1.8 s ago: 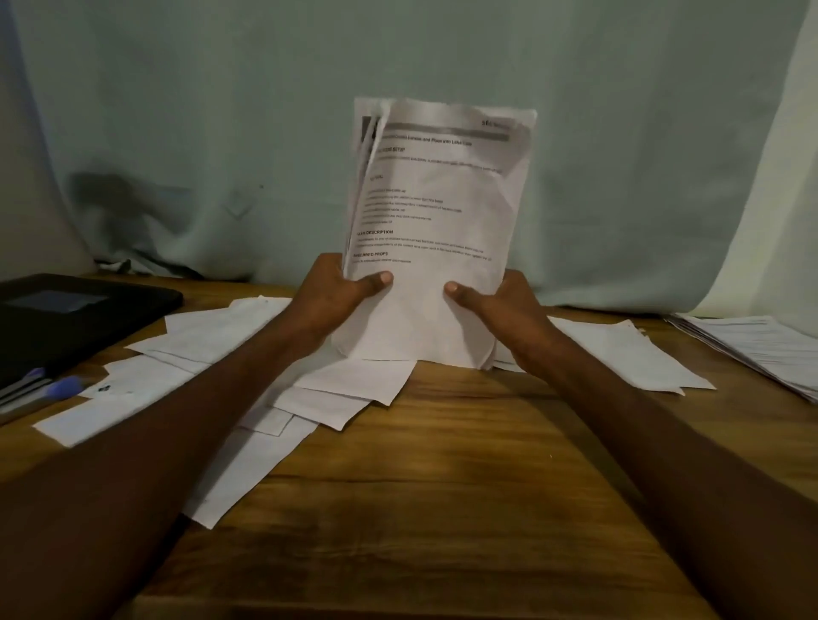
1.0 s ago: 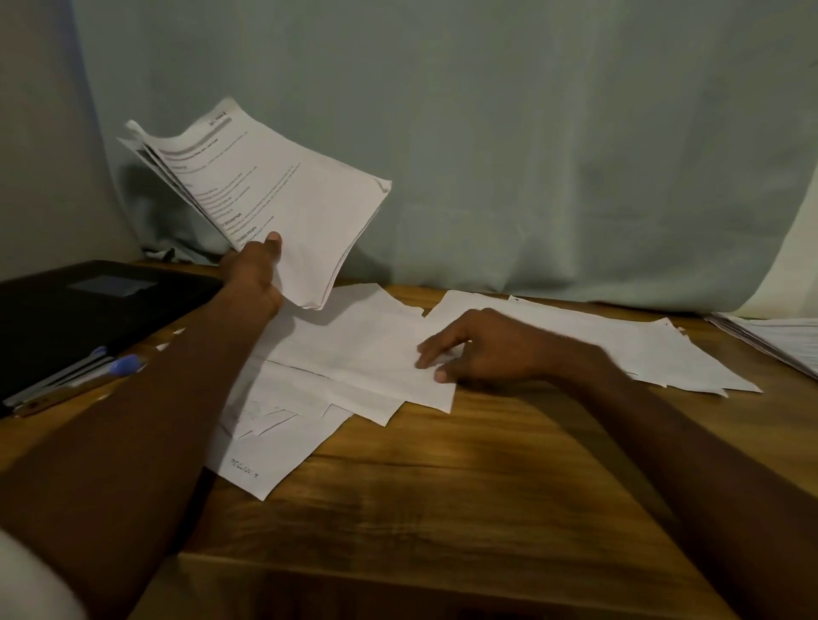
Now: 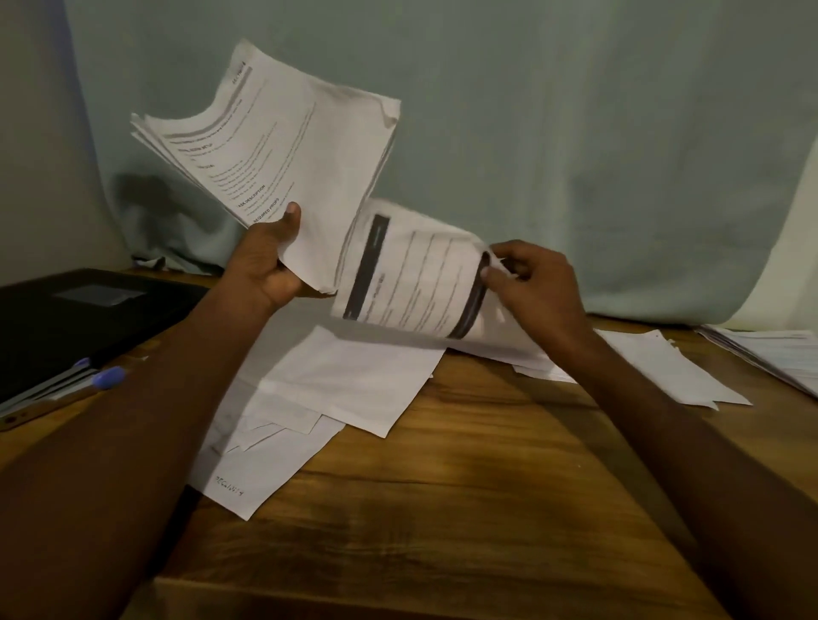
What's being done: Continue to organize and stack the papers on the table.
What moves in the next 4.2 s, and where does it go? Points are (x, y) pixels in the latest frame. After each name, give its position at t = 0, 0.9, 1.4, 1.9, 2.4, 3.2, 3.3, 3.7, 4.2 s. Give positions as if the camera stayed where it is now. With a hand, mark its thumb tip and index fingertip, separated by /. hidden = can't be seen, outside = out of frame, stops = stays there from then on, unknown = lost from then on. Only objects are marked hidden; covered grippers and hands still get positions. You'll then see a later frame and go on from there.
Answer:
stack of printed papers: (288, 166) (348, 180) (269, 166) (284, 174) (240, 184) (207, 125) (178, 91) (260, 137) (267, 138)
sheet with two dark bands: (435, 281) (503, 241) (498, 262) (451, 406) (477, 404) stops
sheet with two dark bands: (351, 364) (351, 364) (351, 364) (351, 364) (351, 364) (300, 296) (348, 261) (431, 189) (414, 215)
left hand: (310, 211)/(310, 202) (348, 227)/(343, 200) (295, 215)/(296, 200) (299, 225)/(300, 201) (266, 231)/(259, 216) (239, 180)/(228, 168) (228, 162)/(218, 149) (281, 190)/(279, 175) (285, 190)/(271, 175)
right hand: (486, 271)/(479, 254) (561, 255)/(544, 251) (544, 267)/(536, 249) (456, 392)/(435, 360) (466, 364)/(463, 360) (342, 276)/(337, 277) (403, 232)/(398, 236) (477, 225)/(467, 226) (472, 227)/(456, 228)

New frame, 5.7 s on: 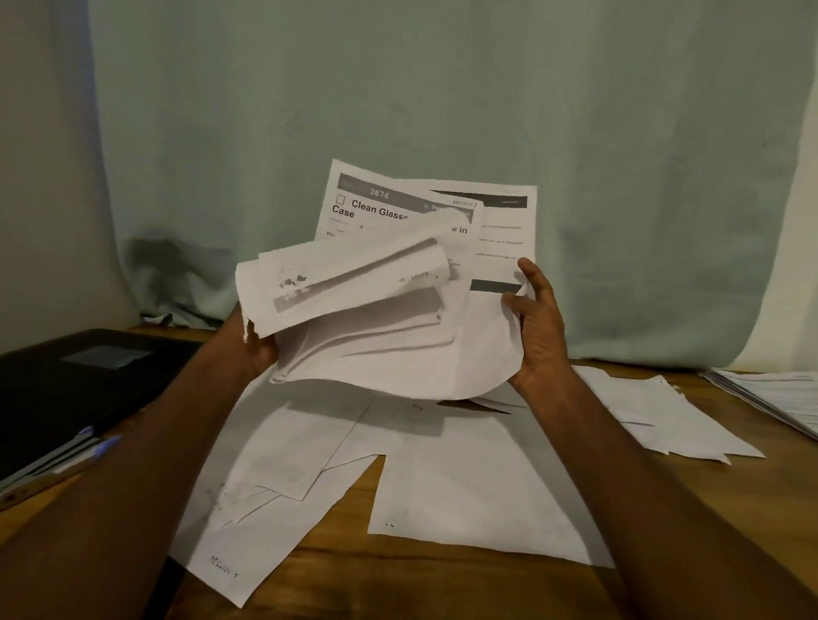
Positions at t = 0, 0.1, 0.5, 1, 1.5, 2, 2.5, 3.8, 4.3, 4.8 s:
stack of printed papers: hidden (352, 284) (374, 321) (396, 269) (394, 285) (404, 298) (341, 291) (355, 290) (381, 294) (289, 265)
sheet with two dark bands: hidden (460, 303) (434, 395) hidden hidden hidden hidden hidden hidden hidden
sheet with thin grey header: hidden hidden hidden hidden (576, 399) (576, 399) (576, 399) (513, 340) (523, 339) (421, 383)

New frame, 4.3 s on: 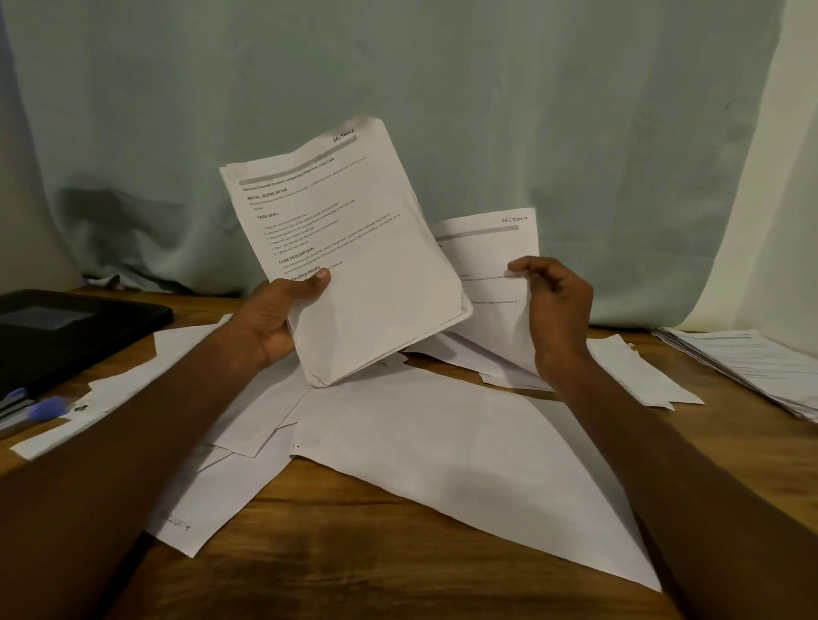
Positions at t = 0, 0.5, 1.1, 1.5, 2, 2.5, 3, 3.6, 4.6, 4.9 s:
stack of printed papers: (345, 249) (244, 218) (288, 230) (323, 234) (345, 279) (301, 235) (317, 219) (378, 256) (400, 282) (411, 235)
sheet with thin grey header: (486, 288) (376, 323) (324, 358) (338, 382) stops
sheet titled Finalize Oil Bottle Refill: (511, 367) (511, 367) (511, 367) (511, 367) (529, 356) (510, 288) (499, 261) (495, 287) hidden hidden
left hand: (333, 281)/(329, 256) (246, 252)/(238, 237) (279, 260)/(274, 241) (312, 262)/(310, 244) (320, 288)/(307, 272) (296, 262)/(282, 251) (309, 252)/(299, 232) (346, 272)/(334, 247) (360, 288)/(363, 267) (360, 250)/(351, 222)
right hand: (538, 278)/(518, 263) (441, 338)/(405, 325) (398, 341)/(387, 310) (398, 347)/(380, 335) (458, 369)/(478, 357) (527, 270)/(528, 264) (545, 260)/(542, 235) (499, 281)/(495, 260) (498, 256)/(473, 259) (470, 260)/(476, 241)

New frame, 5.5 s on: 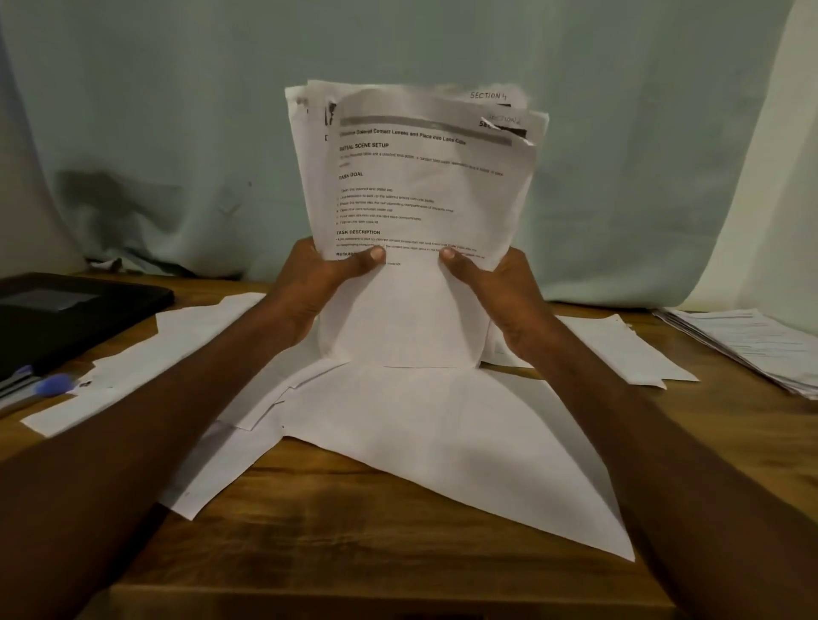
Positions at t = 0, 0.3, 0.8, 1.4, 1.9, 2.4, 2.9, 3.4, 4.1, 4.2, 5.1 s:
stack of printed papers: (415, 230) (380, 214) (380, 266) (345, 238) (338, 212) (356, 220) (357, 225) (367, 242) (368, 237) (368, 236) (211, 198)
sheet marked Section 7: (575, 345) (575, 345) (543, 336) (509, 265) (504, 240) (497, 226) (506, 246) (498, 267) (510, 277) (510, 276) (389, 216)
left hand: (381, 254)/(370, 231) (356, 254)/(346, 240) (355, 289)/(344, 275) (330, 265)/(325, 247) (333, 247)/(324, 226) (333, 255)/(328, 231) (323, 256)/(318, 232) (333, 262)/(328, 240) (324, 264)/(321, 246) (325, 264)/(321, 244) (225, 235)/(214, 222)
right hand: (446, 249)/(452, 237) (494, 232)/(472, 253) (484, 347)/(511, 337) (533, 267)/(529, 268) (549, 222)/(556, 213) (539, 225)/(536, 190) (508, 264)/(533, 193) (475, 241)/(470, 237) (483, 243)/(486, 237) (481, 241)/(485, 237) (454, 263)/(432, 279)

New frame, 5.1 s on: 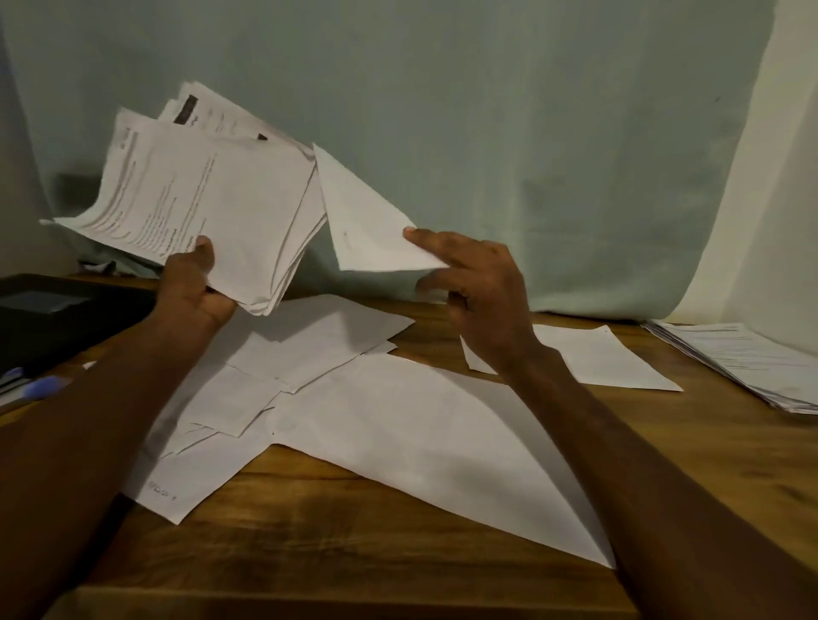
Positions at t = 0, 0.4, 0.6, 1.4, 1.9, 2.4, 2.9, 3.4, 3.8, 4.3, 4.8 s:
stack of printed papers: (207, 205) (159, 184) (266, 203) (378, 265) (381, 274) (336, 230) (343, 219) (364, 245) (385, 183) (391, 239) (280, 227)
sheet marked Section 7: (377, 230) (383, 343) (402, 371) stops
sheet with thin grey header: (573, 355) (573, 355) (573, 355) (569, 356) (559, 336) (534, 226) (486, 244) (470, 269) hidden hidden hidden
left hand: (220, 241)/(208, 228) (198, 223)/(191, 223) (274, 241)/(265, 228) (350, 292)/(348, 269) (355, 305)/(355, 278) (327, 269)/(328, 241) (322, 260)/(324, 232) (336, 268)/(335, 240) (349, 232)/(330, 185) (363, 282)/(352, 251) (287, 262)/(271, 251)
right hand: (444, 274)/(422, 289) (422, 364)/(399, 378) (452, 314)/(432, 317) (542, 369)/(550, 350) (571, 347)/(561, 333) (599, 239)/(606, 229) (550, 250)/(553, 237) (482, 250)/(462, 255) (453, 255)/(461, 235) (422, 288)/(427, 276) (427, 368)/(420, 335)

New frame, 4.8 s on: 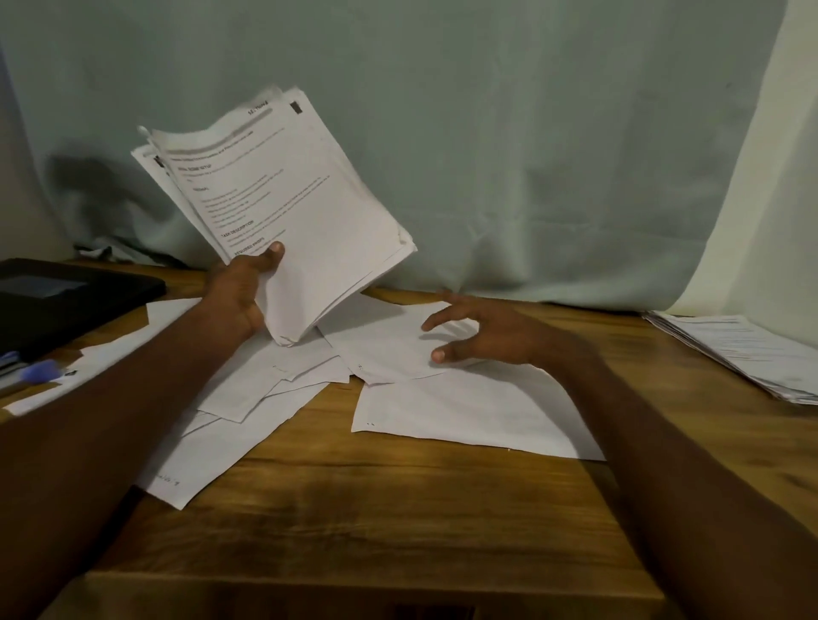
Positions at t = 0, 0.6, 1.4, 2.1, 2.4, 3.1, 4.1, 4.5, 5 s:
stack of printed papers: (281, 211) (305, 205) (323, 203) (285, 172) (334, 193) (373, 201) (408, 226) (419, 205) (413, 230)
sheet marked Section 7: (396, 336) (394, 349) (400, 337) (467, 215) (462, 218) (457, 258) hidden hidden hidden
left hand: (289, 247)/(272, 236) (306, 247)/(296, 228) (317, 248)/(307, 224) (294, 226)/(295, 203) (325, 239)/(320, 215) (354, 244)/(333, 211) (362, 251)/(365, 231) (375, 255)/(371, 230) (380, 280)/(363, 254)
right hand: (431, 355)/(423, 323) (442, 376)/(415, 346) (432, 359)/(423, 345) (518, 219)/(515, 219) (507, 224)/(500, 223) (484, 220)/(456, 225) (452, 260)/(452, 244) (440, 265)/(446, 246) (429, 297)/(441, 279)

